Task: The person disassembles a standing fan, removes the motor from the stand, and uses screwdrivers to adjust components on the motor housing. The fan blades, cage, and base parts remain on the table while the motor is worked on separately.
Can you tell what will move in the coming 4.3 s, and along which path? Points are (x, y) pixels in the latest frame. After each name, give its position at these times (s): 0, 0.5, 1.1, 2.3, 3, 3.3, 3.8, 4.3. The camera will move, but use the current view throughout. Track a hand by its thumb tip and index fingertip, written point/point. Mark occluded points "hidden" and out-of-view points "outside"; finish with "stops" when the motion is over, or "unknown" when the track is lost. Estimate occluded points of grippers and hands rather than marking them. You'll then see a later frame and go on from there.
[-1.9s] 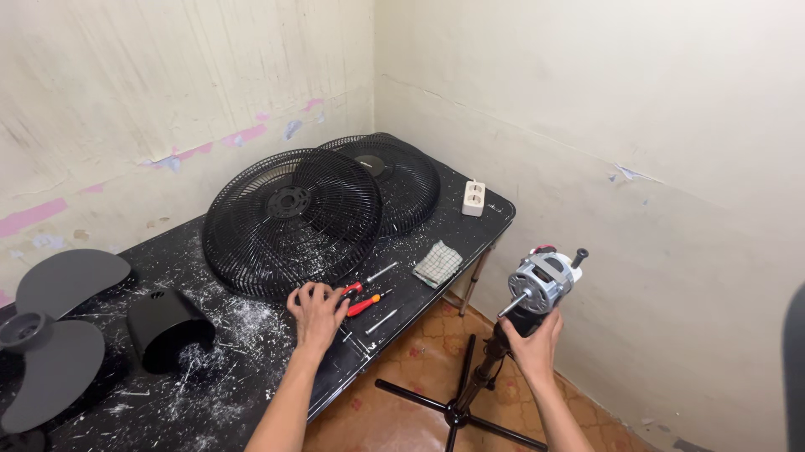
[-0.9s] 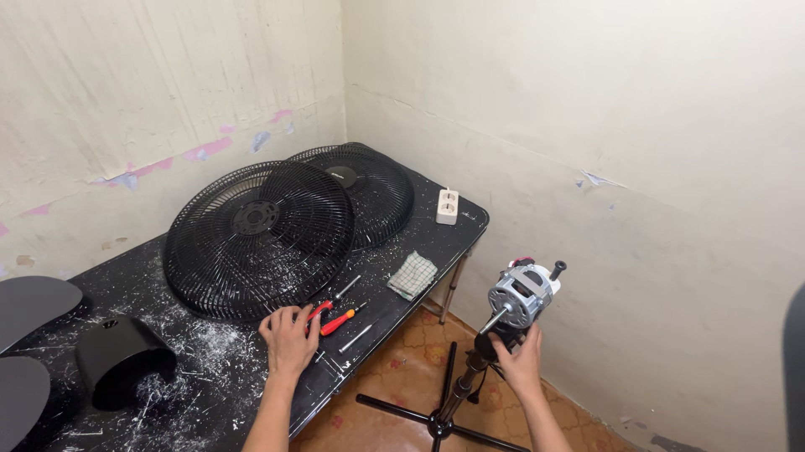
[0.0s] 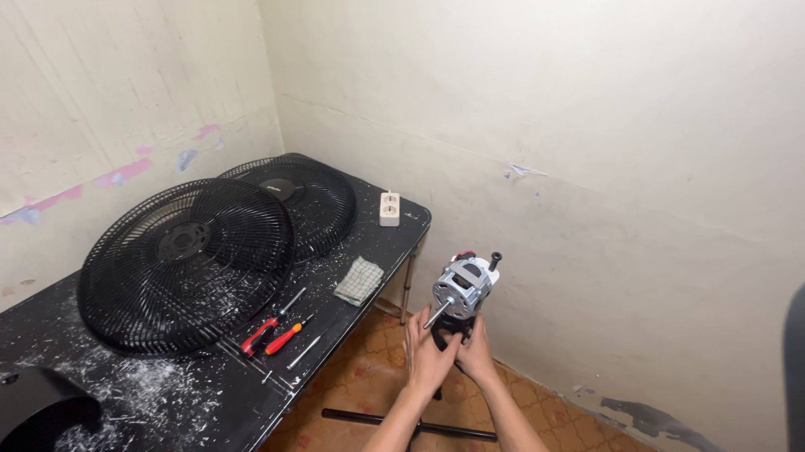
fan motor on black stand: (460, 291) (460, 294) (456, 296) (480, 306) (478, 321) (483, 326) (467, 333) (471, 344)
left hand: (459, 336)/(432, 305) (469, 332)/(452, 314) (472, 330)/(456, 316) (484, 359)/(478, 316) (495, 362)/(481, 321) (503, 368)/(488, 333) (483, 376)/(464, 339) (474, 395)/(425, 293)
right hand: (444, 334)/(469, 309) (447, 336)/(471, 309) (447, 346)/(462, 310) (447, 362)/(477, 330) (445, 369)/(456, 344) (453, 379)/(462, 352) (503, 392)/(517, 346) (494, 344)/(506, 299)

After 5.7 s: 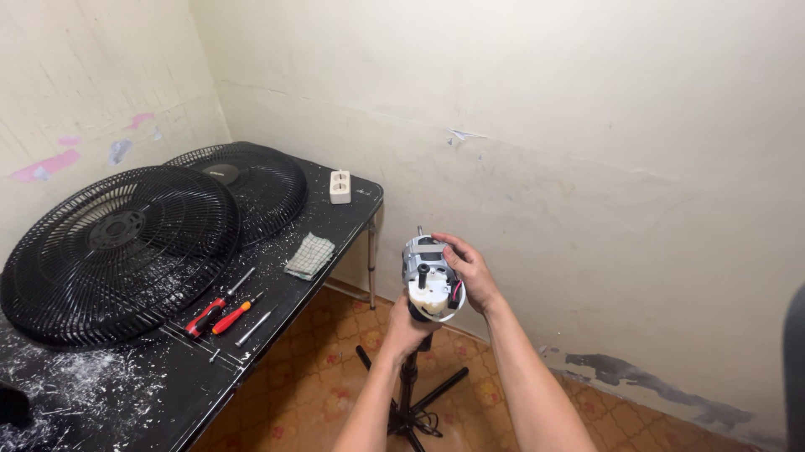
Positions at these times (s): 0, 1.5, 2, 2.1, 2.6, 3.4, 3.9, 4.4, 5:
red and orange screwdriver: (234, 315) (234, 315) (234, 315) (234, 315) (241, 309) (289, 284) (432, 311) (500, 333) (516, 331)
left hand: (445, 316)/(430, 284) (254, 348)/(237, 334) (228, 334)/(217, 325) (230, 335)/(217, 325) (234, 323)/(226, 315) (283, 309)/(282, 303) (429, 336)/(422, 331) (476, 372)/(467, 363) (438, 322)/(421, 257)
right hand: (445, 248)/(433, 237) (450, 260)/(437, 246) (455, 260)/(442, 247) (457, 261)/(444, 248) (454, 264)/(443, 250) (453, 273)/(449, 256) (473, 314)/(457, 302) (501, 342)/(487, 334) (528, 343)/(523, 334)

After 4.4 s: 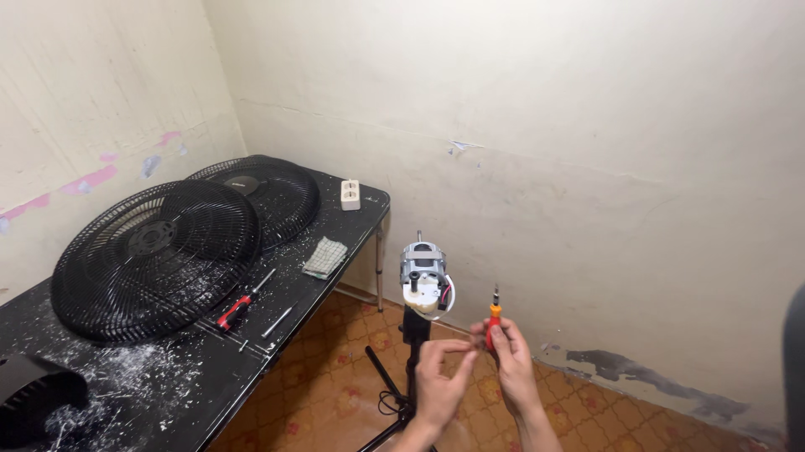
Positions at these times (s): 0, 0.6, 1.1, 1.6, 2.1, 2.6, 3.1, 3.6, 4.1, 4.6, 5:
red and orange screwdriver: (494, 321) (509, 321) (495, 277) (478, 273) (475, 271) (473, 269) (456, 266) (455, 268) (457, 269) (454, 269) (450, 271)
left hand: (472, 356)/(464, 348) (437, 312)/(422, 253) (451, 311)/(434, 263) (452, 309)/(433, 263) (451, 310)/(432, 264) (451, 311)/(433, 264) (450, 311)/(431, 263) (450, 311)/(433, 264) (450, 310)/(432, 262) (451, 311)/(431, 263) (444, 303)/(434, 265)
right hand: (495, 330)/(483, 324) (520, 331)/(516, 324) (518, 267)/(503, 266) (483, 256)/(486, 247) (475, 257)/(483, 246) (466, 255)/(477, 246) (450, 258)/(456, 242) (453, 261)/(450, 250) (455, 265)/(460, 249) (453, 262)/(457, 249) (458, 265)/(450, 262)

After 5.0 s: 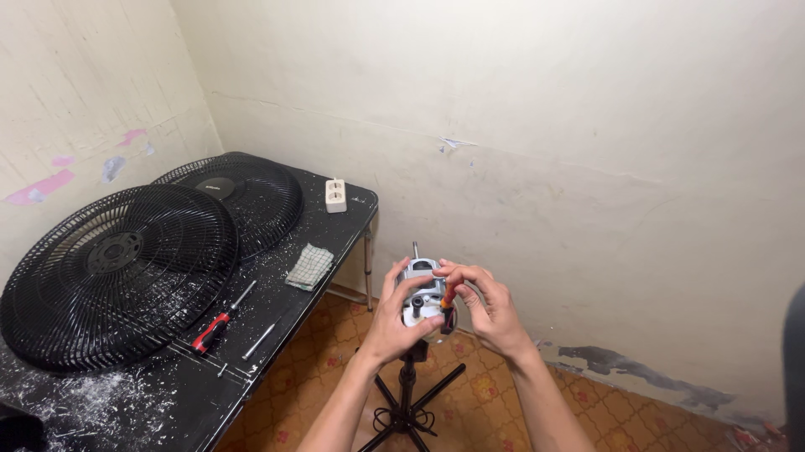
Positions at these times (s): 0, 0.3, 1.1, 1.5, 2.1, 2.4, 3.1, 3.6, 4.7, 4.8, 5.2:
fan motor on black stand: (424, 303) (422, 306) (428, 313) (428, 312) (428, 313) (430, 314) (435, 316) stops
left hand: (443, 325)/(431, 281) (447, 310)/(446, 293) (447, 309)/(451, 296) (450, 312)/(445, 302) (444, 306)/(450, 296) (446, 307)/(450, 300) (446, 312)/(446, 303) (449, 314)/(441, 303) (447, 312)/(440, 301) (446, 314)/(445, 295) (448, 312)/(438, 300)

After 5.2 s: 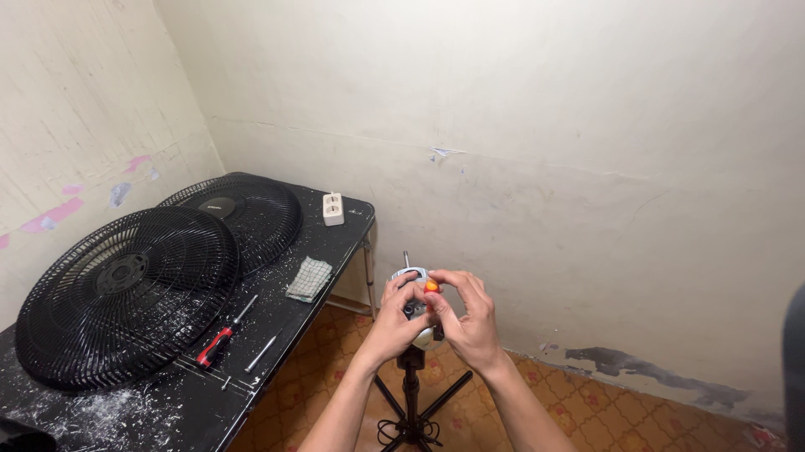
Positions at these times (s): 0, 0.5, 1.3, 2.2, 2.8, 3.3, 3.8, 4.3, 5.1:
red and orange screwdriver: (430, 293) (432, 293) (435, 295) (465, 290) (476, 305) (479, 321) (491, 321) (486, 351) (460, 387)
small silver screw: hidden hidden hidden hidden (432, 285) (451, 307) (460, 319) (449, 332) (424, 374)
left hand: (439, 316)/(430, 305) (439, 315)/(428, 304) (424, 332)/(426, 312) (427, 318)/(421, 312) (428, 289)/(434, 283) (449, 312)/(453, 302) (422, 300)/(461, 286) (408, 297)/(454, 272) (394, 334)/(433, 313)
right hand: (432, 295)/(433, 277) (435, 294)/(433, 278) (433, 302)/(432, 280) (464, 294)/(483, 266) (471, 291)/(460, 285) (462, 309)/(454, 311) (466, 318)/(464, 318) (465, 344)/(461, 327) (434, 386)/(435, 371)

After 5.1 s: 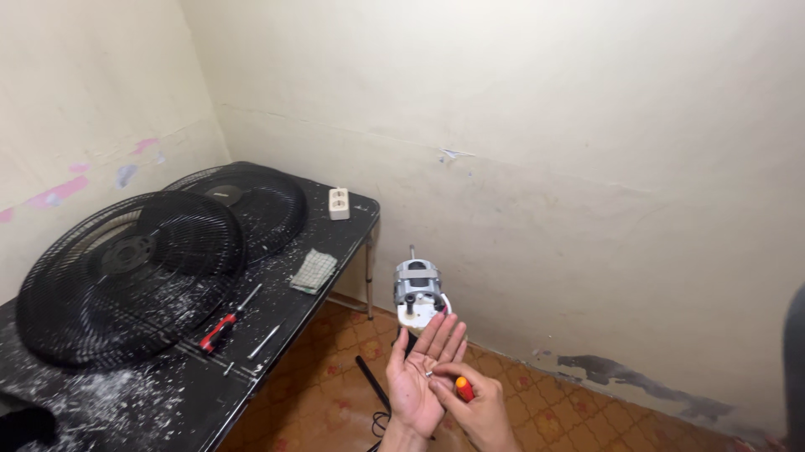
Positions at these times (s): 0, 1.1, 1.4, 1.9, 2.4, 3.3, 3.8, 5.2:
red and orange screwdriver: (463, 388) (197, 444) outside outside outside stops
left hand: (401, 332)/(441, 313) outside/(174, 449) outside outside outside outside outside outside
right hand: (437, 386)/(438, 371) (192, 447)/(165, 440) outside outside outside outside stops

